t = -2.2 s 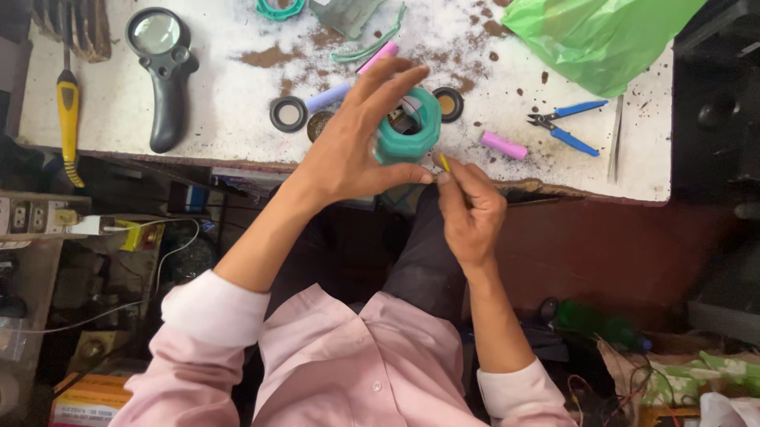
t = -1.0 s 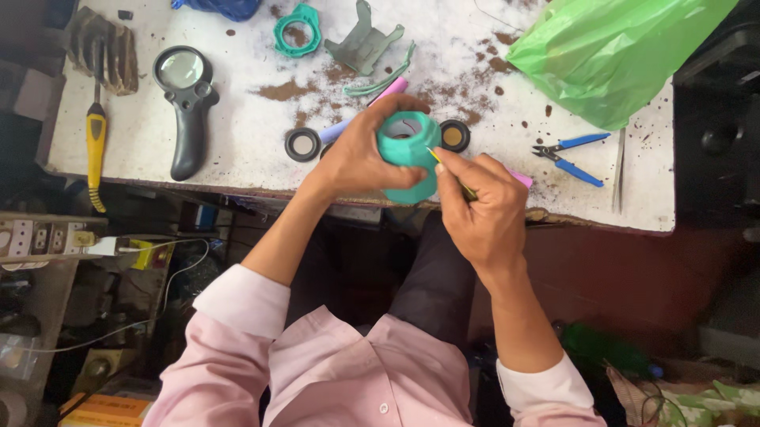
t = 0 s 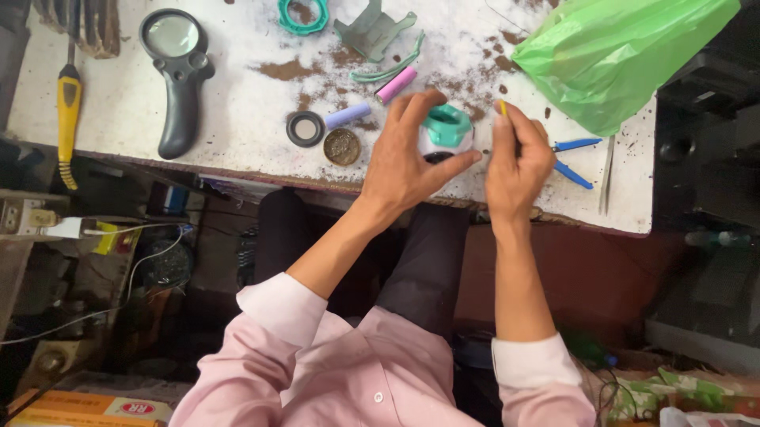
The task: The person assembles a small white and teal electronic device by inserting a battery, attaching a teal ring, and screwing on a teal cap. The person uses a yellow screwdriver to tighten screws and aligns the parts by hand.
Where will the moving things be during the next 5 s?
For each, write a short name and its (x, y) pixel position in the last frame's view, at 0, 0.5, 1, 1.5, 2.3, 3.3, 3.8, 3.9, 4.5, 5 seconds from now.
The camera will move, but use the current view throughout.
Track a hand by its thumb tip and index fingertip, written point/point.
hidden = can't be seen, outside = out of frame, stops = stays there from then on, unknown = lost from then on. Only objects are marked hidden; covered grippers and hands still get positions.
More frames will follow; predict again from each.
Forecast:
white and teal device body: (444, 139) (434, 138) (439, 140) (442, 137) (440, 142) (424, 144) (425, 161) (423, 167) (413, 190) (433, 179)
teal ring cap with tab: (445, 121) (440, 120) (445, 121) (448, 118) (444, 122) (429, 122) (465, 59) (461, 63) stops
small yellow screwdriver: (505, 110) (478, 164) hidden hidden (520, 112) (453, 128) (476, 68) (478, 67) (487, 76) (487, 76)
left hand: (473, 158)/(440, 95) (453, 154)/(429, 99) (457, 149)/(434, 104) (453, 150)/(436, 101) (464, 161)/(439, 94) (460, 172)/(396, 78) (451, 200)/(411, 121) (450, 204)/(409, 126) (441, 229)/(409, 151) (455, 212)/(431, 138)
right hand: (503, 116)/(503, 100) (460, 157)/(461, 140) (461, 160)/(461, 137) (460, 158)/(463, 135) (508, 122)/(502, 126) (437, 155)/(436, 128) (434, 78)/(461, 51) (434, 66)/(467, 44) (458, 140)/(462, 112) (467, 156)/(477, 136)

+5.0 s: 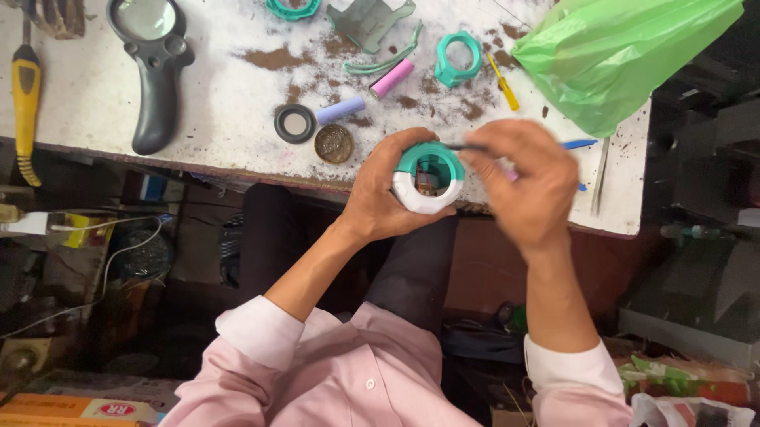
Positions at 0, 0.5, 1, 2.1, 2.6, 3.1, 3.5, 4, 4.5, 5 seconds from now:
white and teal device body: (427, 178) (423, 181) (424, 182) (425, 178) (428, 177) (426, 179) (429, 178) (441, 175) stops
teal ring cap with tab: (458, 57) (458, 57) (458, 57) (450, 87) (461, 73) (438, 170) (489, 120) (483, 97) (465, 98) (465, 98)
black-rimmed disc with logo: (465, 147) (430, 178) (429, 180) (431, 176) (436, 174) (433, 176) (441, 175) (454, 172) (459, 167) (462, 170)
left hand: (449, 211)/(427, 136) (443, 211)/(427, 138) (443, 215)/(424, 140) (442, 212)/(415, 132) (447, 210)/(416, 136) (449, 207)/(419, 137) (433, 222)/(417, 136) (447, 218)/(420, 140) (455, 212)/(421, 139) (450, 205)/(424, 141)
right hand: (464, 157)/(476, 137) (435, 203)/(427, 186) (480, 80)/(491, 47) (478, 117)/(426, 62) (454, 98)/(462, 39) (473, 190)/(406, 162) (509, 142)/(467, 96) (504, 120)/(469, 75) (504, 133)/(456, 77) (440, 219)/(438, 136)

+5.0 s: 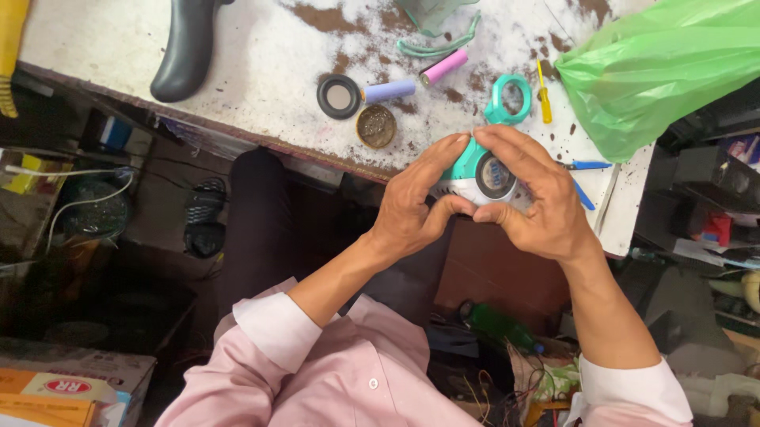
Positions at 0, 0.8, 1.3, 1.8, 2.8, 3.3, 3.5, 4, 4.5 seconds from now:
white and teal device body: (477, 173) (467, 172) (462, 172) (462, 172) (472, 183) (467, 176) (466, 175) (459, 176) (457, 144)
teal ring cap with tab: (509, 100) (498, 98) (502, 177) (489, 174) (496, 184) (488, 177) (483, 175) (470, 173) (475, 119)
black-rimmed disc with logo: (496, 174) (479, 172) (480, 171) (483, 173) (497, 186) (487, 177) (483, 173) (471, 172) (475, 115)
left hand: (474, 207)/(463, 138) (463, 202)/(448, 139) (464, 203)/(448, 138) (462, 204)/(447, 135) (480, 225)/(462, 151) (472, 214)/(456, 137) (463, 215)/(478, 146) (456, 214)/(480, 147) (463, 164)/(464, 82)
right hand: (467, 220)/(482, 136) (482, 118)/(520, 58) (504, 216)/(499, 140) (487, 219)/(478, 139) (495, 229)/(490, 153) (470, 224)/(487, 148) (472, 223)/(493, 145) (456, 207)/(484, 153) (476, 162)/(490, 107)

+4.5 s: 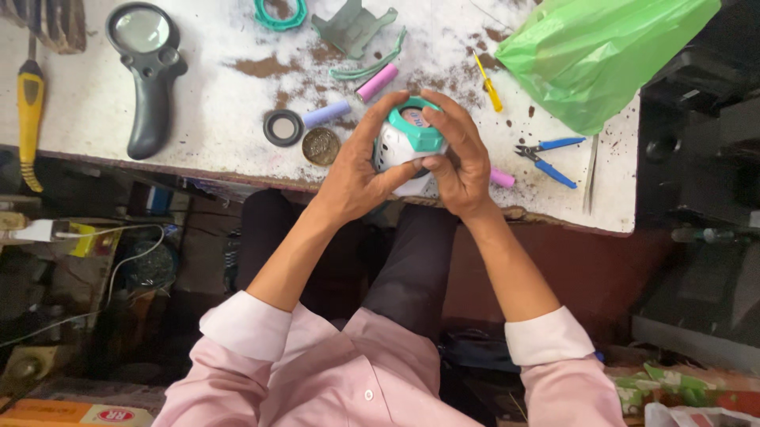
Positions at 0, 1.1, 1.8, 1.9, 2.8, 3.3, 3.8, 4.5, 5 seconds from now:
white and teal device body: (406, 148) (404, 143) (405, 146) (406, 149) (440, 175) (456, 189) (462, 197) (428, 176) (433, 172)
teal ring cap with tab: (417, 122) (410, 114) (410, 118) (411, 121) (460, 171) (484, 187) (485, 198) (450, 176) (447, 166)
black-rimmed disc with logo: (416, 119) (409, 109) (410, 114) (411, 116) (460, 171) (479, 189) (482, 200) (449, 176) (447, 166)
left hand: (421, 166)/(400, 92) (419, 148)/(404, 109) (423, 153)/(403, 115) (424, 156)/(404, 117) (468, 195)/(422, 148) (490, 210)/(428, 149) (495, 219)/(481, 200) (448, 212)/(423, 150) (445, 203)/(421, 125)
right hand: (424, 161)/(427, 108) (426, 137)/(414, 111) (427, 140)/(418, 117) (431, 144)/(419, 124) (454, 140)/(436, 136) (466, 171)/(448, 160) (464, 183)/(451, 172) (439, 143)/(427, 143) (432, 201)/(454, 133)

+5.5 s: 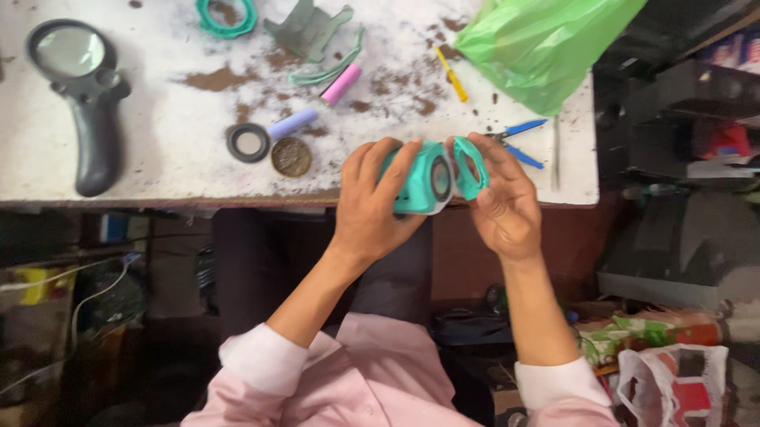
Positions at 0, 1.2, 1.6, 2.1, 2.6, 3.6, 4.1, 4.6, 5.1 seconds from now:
white and teal device body: (417, 178) (418, 177) (415, 178) (420, 180) (435, 181) (408, 172) (399, 165) (401, 164) (412, 159)
teal ring cap with tab: (469, 167) (444, 169) (436, 171) (446, 173) (466, 177) (435, 152) (413, 149) (418, 155) (430, 148)
black-rimmed disc with logo: (441, 178) (445, 173) (440, 174) (449, 176) (466, 179) (427, 169) (415, 151) (420, 156) (426, 156)
left hand: (426, 205)/(416, 142) (427, 203)/(415, 133) (424, 205)/(409, 135) (431, 206)/(400, 150) (439, 208)/(434, 152) (428, 202)/(381, 133) (408, 203)/(383, 109) (424, 187)/(384, 122) (436, 187)/(386, 124)
right hand: (480, 194)/(474, 138) (436, 211)/(443, 155) (437, 209)/(433, 158) (459, 200)/(439, 162) (466, 204)/(462, 163) (447, 182)/(454, 156) (456, 158)/(435, 143) (402, 185)/(423, 111) (437, 185)/(427, 113)

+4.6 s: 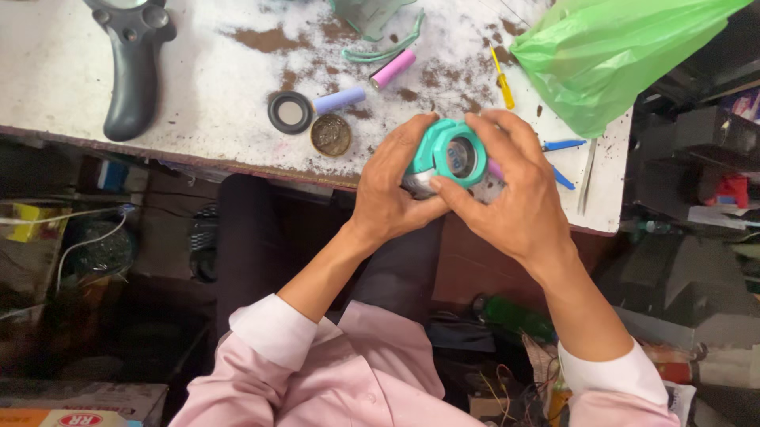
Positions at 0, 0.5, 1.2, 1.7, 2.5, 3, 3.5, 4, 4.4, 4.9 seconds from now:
white and teal device body: (437, 161) (449, 158) (448, 166) (445, 164) (442, 169) (435, 165) (437, 170) (433, 165) (422, 156) (422, 160)
teal ring cap with tab: (460, 155) (475, 150) (464, 160) (460, 157) (457, 169) (445, 162) (446, 169) (440, 162) (430, 151) (427, 154)
black-rimmed disc with logo: (458, 157) (465, 157) (468, 163) (463, 158) (456, 166) (447, 162) (448, 167) (442, 162) (432, 155) (429, 155)
left hand: (455, 189)/(429, 116) (466, 190)/(431, 117) (466, 197)/(441, 123) (472, 199)/(439, 122) (469, 198)/(437, 126) (464, 195)/(429, 127) (463, 204)/(431, 131) (456, 201)/(426, 124) (422, 147)/(407, 122) (430, 156)/(436, 111)
right hand: (437, 184)/(474, 111) (473, 190)/(480, 114) (469, 204)/(460, 130) (465, 199)/(460, 137) (448, 155)/(442, 123) (450, 199)/(434, 120) (460, 204)/(433, 125) (443, 200)/(431, 117) (434, 193)/(433, 114) (437, 184)/(427, 118)

